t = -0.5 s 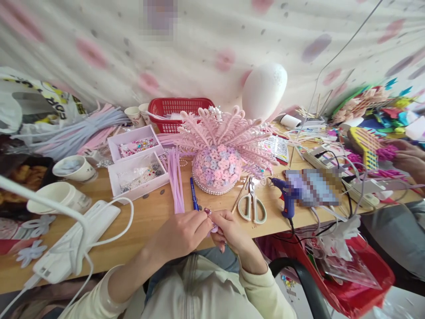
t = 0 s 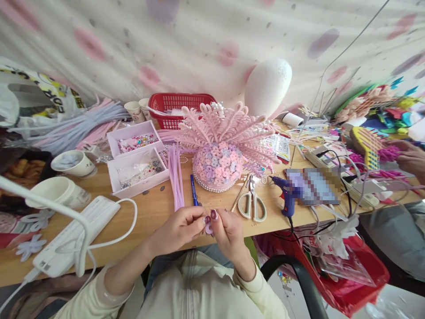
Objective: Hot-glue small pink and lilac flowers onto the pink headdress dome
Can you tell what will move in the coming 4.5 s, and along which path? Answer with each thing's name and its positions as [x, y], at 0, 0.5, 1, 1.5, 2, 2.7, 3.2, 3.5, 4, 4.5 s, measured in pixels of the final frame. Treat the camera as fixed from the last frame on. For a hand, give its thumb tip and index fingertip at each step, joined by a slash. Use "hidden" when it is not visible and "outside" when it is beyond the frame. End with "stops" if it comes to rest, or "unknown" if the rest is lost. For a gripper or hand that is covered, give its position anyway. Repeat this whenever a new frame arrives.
small lilac pipe-cleaner flower: [209, 226] [210, 211] [208, 219] [208, 215] [207, 220] [202, 219] [202, 208] [206, 207] [205, 212] [204, 199]
left hand: [212, 217]/[203, 231] [211, 208]/[208, 216] [207, 209]/[207, 220] [205, 206]/[205, 216] [196, 223]/[209, 219] [198, 216]/[199, 224] [203, 206]/[201, 214] [204, 205]/[205, 215] [207, 212]/[201, 218] [203, 201]/[203, 206]
right hand: [212, 212]/[212, 233] [217, 202]/[207, 222] [210, 205]/[208, 223] [214, 206]/[209, 223] [209, 207]/[210, 224] [204, 215]/[207, 228] [207, 205]/[203, 218] [212, 206]/[208, 219] [211, 208]/[208, 221] [210, 202]/[204, 215]

